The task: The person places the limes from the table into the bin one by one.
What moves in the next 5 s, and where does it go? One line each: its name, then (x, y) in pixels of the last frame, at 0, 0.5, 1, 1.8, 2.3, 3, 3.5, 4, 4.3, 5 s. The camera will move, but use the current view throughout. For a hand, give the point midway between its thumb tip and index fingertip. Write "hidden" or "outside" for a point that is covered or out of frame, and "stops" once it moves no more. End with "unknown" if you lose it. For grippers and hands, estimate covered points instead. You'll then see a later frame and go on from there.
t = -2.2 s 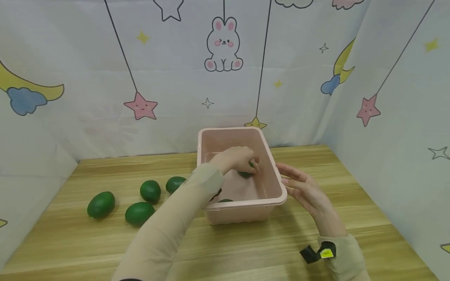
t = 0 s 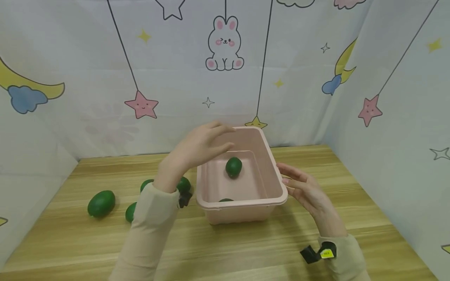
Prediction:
left hand: (231, 139) (214, 147) (203, 154) (192, 165) (187, 170) (186, 178) (185, 181) (185, 181) (185, 181) (183, 177)

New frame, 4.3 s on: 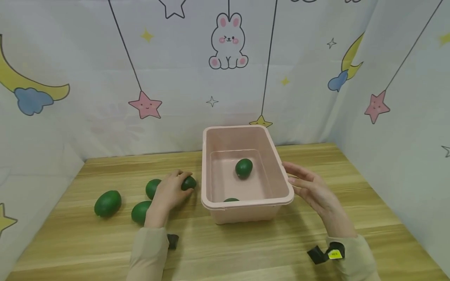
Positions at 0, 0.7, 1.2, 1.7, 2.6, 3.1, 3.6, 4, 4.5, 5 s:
green lime: (186, 183) (184, 180) (186, 175) (188, 166) (192, 155) (195, 148) (203, 146) (211, 145) (221, 145) (232, 146)
left hand: (190, 180) (187, 176) (190, 172) (191, 163) (194, 153) (198, 146) (207, 145) (214, 146) (223, 145) (234, 147)

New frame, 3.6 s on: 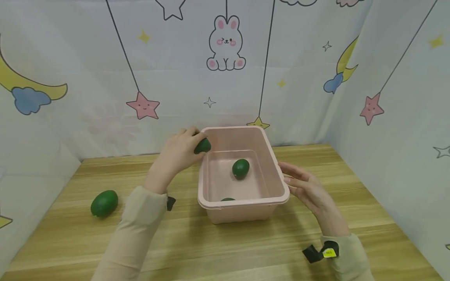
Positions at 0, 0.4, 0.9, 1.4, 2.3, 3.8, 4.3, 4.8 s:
green lime: (200, 146) (208, 145) (219, 145) (231, 146) (246, 156) (250, 173) (251, 175) (238, 191)
left hand: (204, 145) (212, 146) (221, 145) (231, 147) (244, 157) (246, 174) (246, 177) (243, 174)

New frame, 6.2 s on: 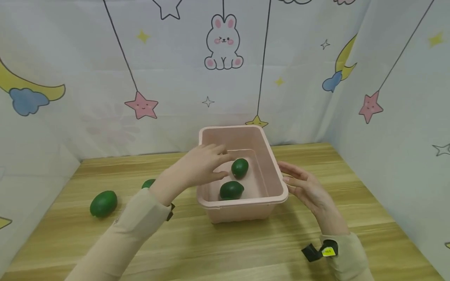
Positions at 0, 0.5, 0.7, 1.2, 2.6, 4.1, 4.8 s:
left hand: (228, 167) (216, 173) (210, 175) (194, 183) (159, 204) (148, 209) (149, 210)

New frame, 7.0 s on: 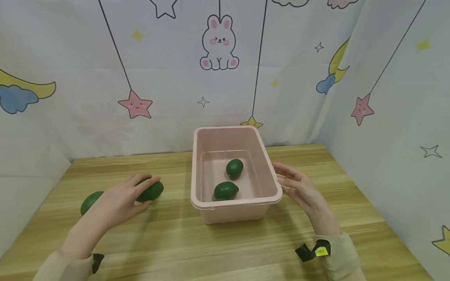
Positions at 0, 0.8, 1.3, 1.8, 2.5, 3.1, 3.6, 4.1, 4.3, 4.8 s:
green lime: (150, 191) (161, 180) (169, 167) (178, 160) (192, 152) (204, 145) (211, 145) (220, 145) (224, 145) (228, 147)
left hand: (154, 189) (165, 177) (173, 166) (181, 160) (195, 151) (207, 146) (213, 147) (221, 147) (224, 148) (226, 151)

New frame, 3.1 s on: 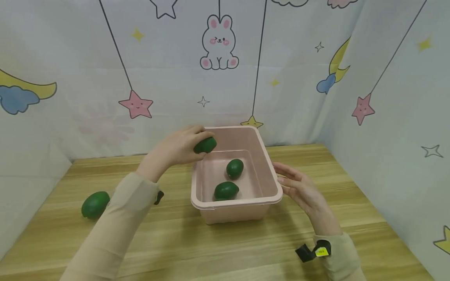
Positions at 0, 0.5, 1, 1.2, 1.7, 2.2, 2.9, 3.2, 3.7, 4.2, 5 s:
green lime: (204, 145) (211, 144) (220, 145) (224, 145) (228, 146) (226, 149) (226, 152) (225, 156) (219, 170) stops
left hand: (207, 146) (213, 146) (221, 147) (224, 148) (226, 151) (222, 151) (222, 154) (224, 152) (227, 152) (228, 155) (222, 153)

